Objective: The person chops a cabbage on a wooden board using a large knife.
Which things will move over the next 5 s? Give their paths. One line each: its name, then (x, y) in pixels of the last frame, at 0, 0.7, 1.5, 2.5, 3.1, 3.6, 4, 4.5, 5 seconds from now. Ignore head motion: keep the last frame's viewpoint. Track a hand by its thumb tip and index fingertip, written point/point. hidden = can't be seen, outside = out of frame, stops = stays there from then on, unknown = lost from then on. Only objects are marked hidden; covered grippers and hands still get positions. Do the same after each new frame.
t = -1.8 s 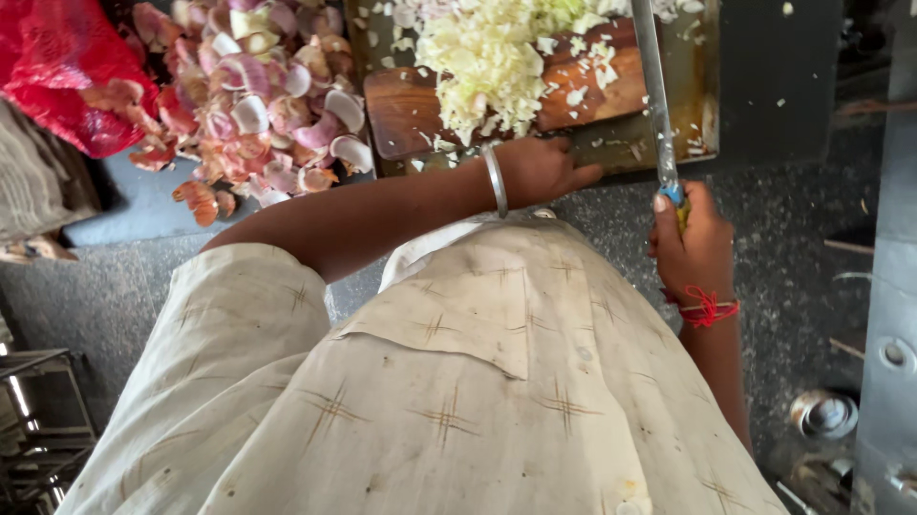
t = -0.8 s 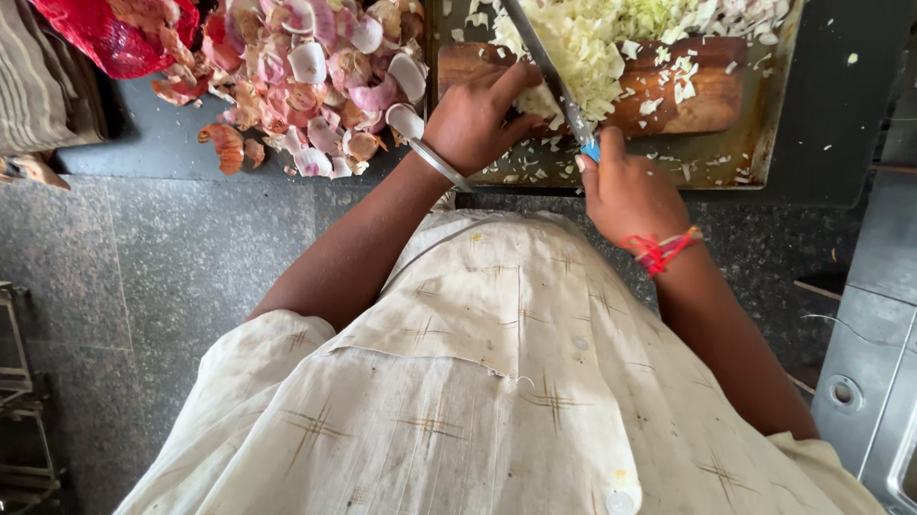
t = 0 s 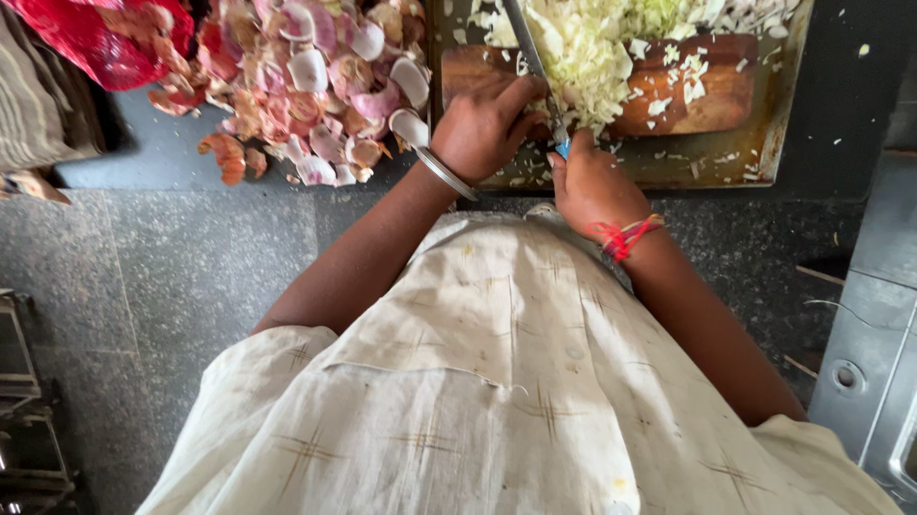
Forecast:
large knife with blue and yellow handle: (539, 79) (538, 82) (624, 95) (575, 80) (524, 75) (528, 83) (561, 76) (534, 70) (539, 73)
left hand: (539, 118)/(536, 90) (535, 113)/(532, 99) (561, 92)/(550, 42) (534, 122)/(528, 76) (521, 121)/(521, 106) (525, 116)/(525, 102) (525, 137)/(528, 96) (523, 114)/(524, 101) (526, 117)/(523, 105)
right hand: (551, 155)/(578, 148) (552, 160)/(581, 155) (619, 182)/(628, 197) (596, 163)/(626, 160) (540, 143)/(573, 133) (548, 161)/(579, 158) (571, 149)/(597, 160) (548, 140)/(577, 134) (559, 155)/(592, 153)

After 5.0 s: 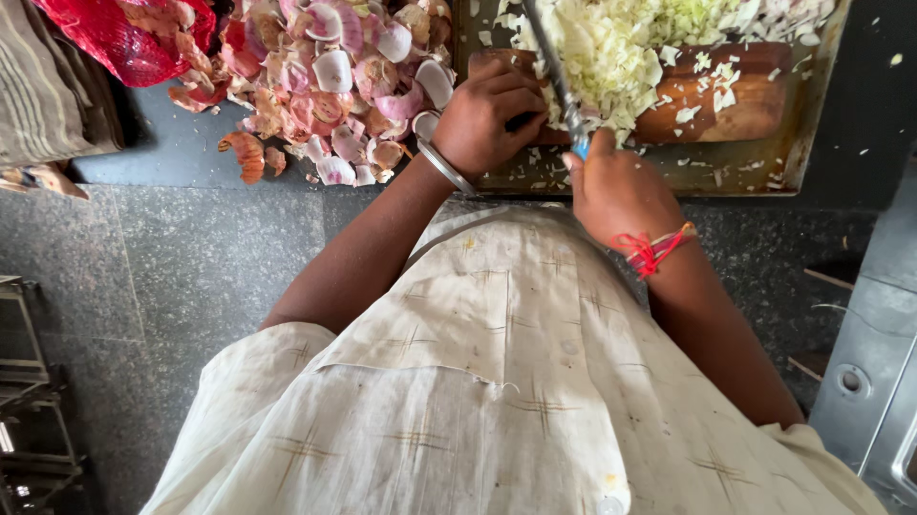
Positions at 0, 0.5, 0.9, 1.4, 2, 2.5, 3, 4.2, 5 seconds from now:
large knife with blue and yellow handle: (555, 76) (542, 83) (549, 80) (573, 71) (569, 63) (563, 68) (558, 65) (738, 93) (769, 99)
pile of chopped cabbage: (599, 64) (595, 70) (596, 68) (599, 68) (593, 60) (600, 64) (600, 64) (602, 64) (601, 32)
left hand: (539, 120)/(537, 108) (537, 124)/(540, 108) (536, 116)/(540, 104) (534, 106)/(533, 96) (536, 101)/(533, 92) (537, 102)/(536, 91) (538, 106)/(539, 95) (582, 121)/(589, 81) (580, 118)/(597, 96)
right hand: (571, 159)/(605, 157) (548, 161)/(585, 149) (573, 158)/(603, 150) (596, 144)/(622, 149) (593, 144)/(622, 146) (572, 150)/(610, 143) (580, 149)/(605, 151) (702, 175)/(712, 189) (727, 182)/(726, 199)

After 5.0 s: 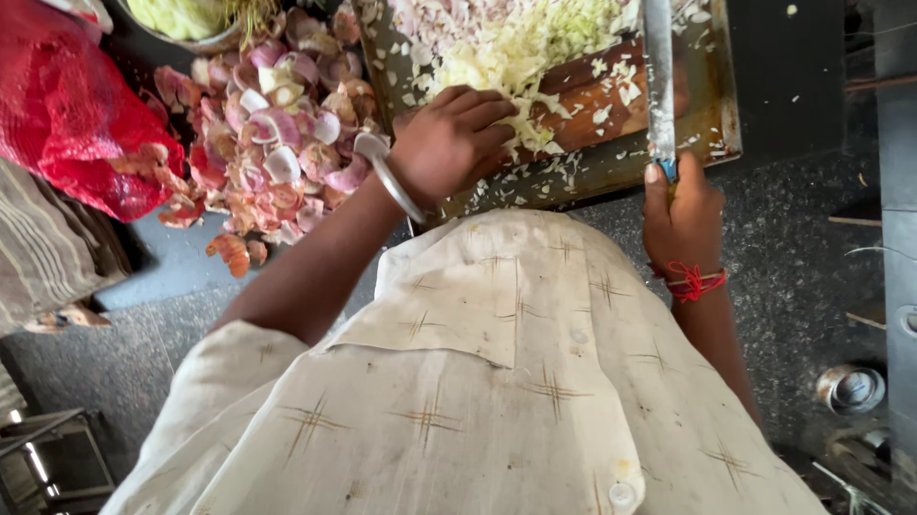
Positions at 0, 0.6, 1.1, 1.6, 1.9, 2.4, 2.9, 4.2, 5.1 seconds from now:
large knife with blue and yellow handle: (661, 89) (538, 92) (547, 103) (519, 104) (513, 102) (522, 95) (506, 104) (526, 106) (505, 112)
pile of chopped cabbage: (494, 79) (509, 108) (513, 102) (514, 96) (516, 92) (512, 91) (516, 94) (523, 99) (518, 91)
left hand: (503, 149)/(510, 128) (501, 149)/(507, 101) (516, 141)/(512, 114) (516, 142)/(513, 126) (516, 141)/(513, 126) (515, 145)/(511, 116) (509, 141)/(509, 127) (507, 151)/(509, 134) (514, 163)/(501, 131)
right hand: (652, 166)/(661, 181) (570, 152)/(586, 138) (575, 166)/(596, 153) (541, 163)/(563, 144) (538, 164)/(563, 146) (557, 156)/(579, 147) (537, 166)/(563, 154) (553, 158)/(582, 149) (528, 175)/(560, 156)

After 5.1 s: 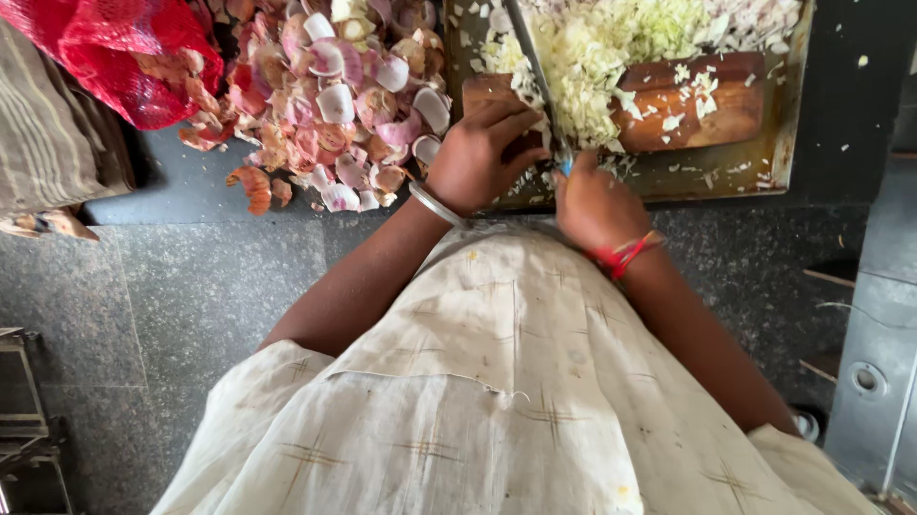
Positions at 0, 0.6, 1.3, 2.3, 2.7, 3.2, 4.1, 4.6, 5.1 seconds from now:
large knife with blue and yellow handle: (543, 93) (565, 96) (579, 92) (553, 98) (617, 91) (575, 91) (542, 84) (551, 76) (527, 118)
pile of chopped cabbage: (566, 74) (576, 78) (546, 82) (552, 80) (551, 82) (541, 76) (563, 74) (565, 65) (573, 56)
left hand: (542, 153)/(537, 115) (538, 145)/(543, 117) (539, 134)/(542, 104) (529, 125)/(521, 80) (532, 126)/(520, 79) (527, 126)/(515, 81) (513, 115)/(504, 60) (514, 109)/(500, 58) (512, 157)/(493, 71)
right hand: (551, 169)/(589, 156) (581, 181)/(610, 179) (583, 172)/(613, 172) (571, 172)/(601, 174) (617, 180)/(650, 176) (590, 175)/(618, 178) (560, 170)/(593, 162) (571, 167)/(600, 159) (551, 181)/(579, 175)

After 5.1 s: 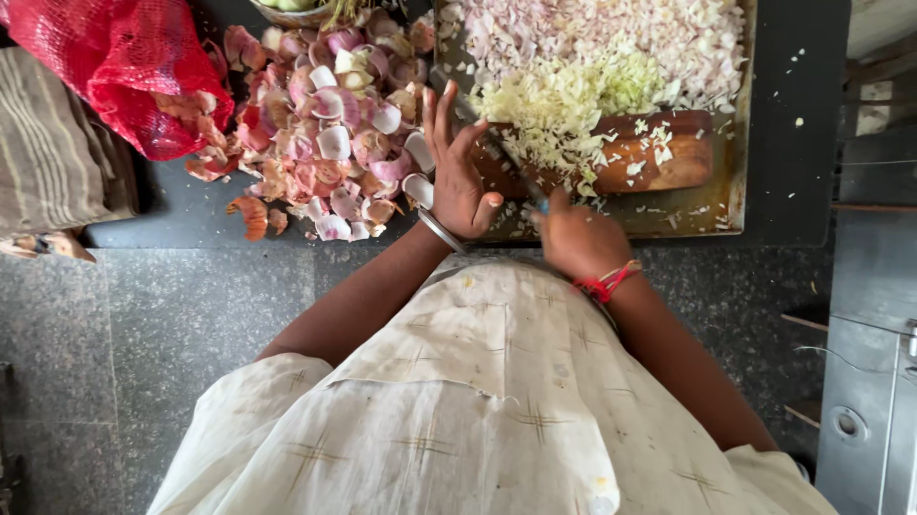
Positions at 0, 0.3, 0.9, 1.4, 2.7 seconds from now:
large knife with blue and yellow handle: (513, 160) (531, 173) (746, 90) (694, 99) (587, 114)
pile of chopped cabbage: (545, 107) (545, 107) (602, 98) (629, 92) (574, 111)
left hand: (499, 192)/(482, 119) (505, 177)/(482, 113) (567, 95)/(518, 46) (597, 109)/(604, 57) (541, 165)/(574, 133)
right hand: (536, 216)/(561, 211) (571, 227)/(588, 216) (725, 178)/(741, 200) (691, 193)/(710, 210) (595, 197)/(629, 173)

